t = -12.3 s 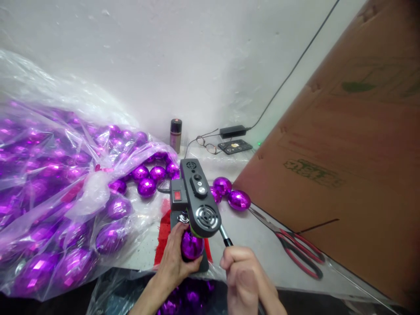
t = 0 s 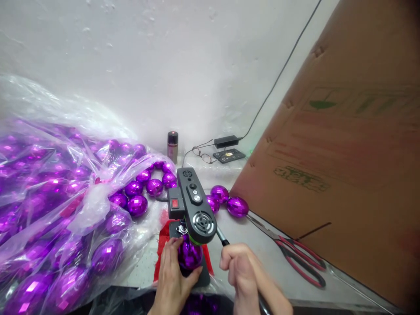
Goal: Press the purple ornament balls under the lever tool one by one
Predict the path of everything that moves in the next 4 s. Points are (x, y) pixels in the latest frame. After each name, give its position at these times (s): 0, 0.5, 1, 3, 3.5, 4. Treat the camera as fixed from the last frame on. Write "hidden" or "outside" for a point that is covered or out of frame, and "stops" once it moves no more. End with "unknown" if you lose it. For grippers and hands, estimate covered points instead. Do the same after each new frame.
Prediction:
purple faceted ornament ball: (137, 206) (137, 206) (137, 206) (137, 206) (142, 204) (151, 242)

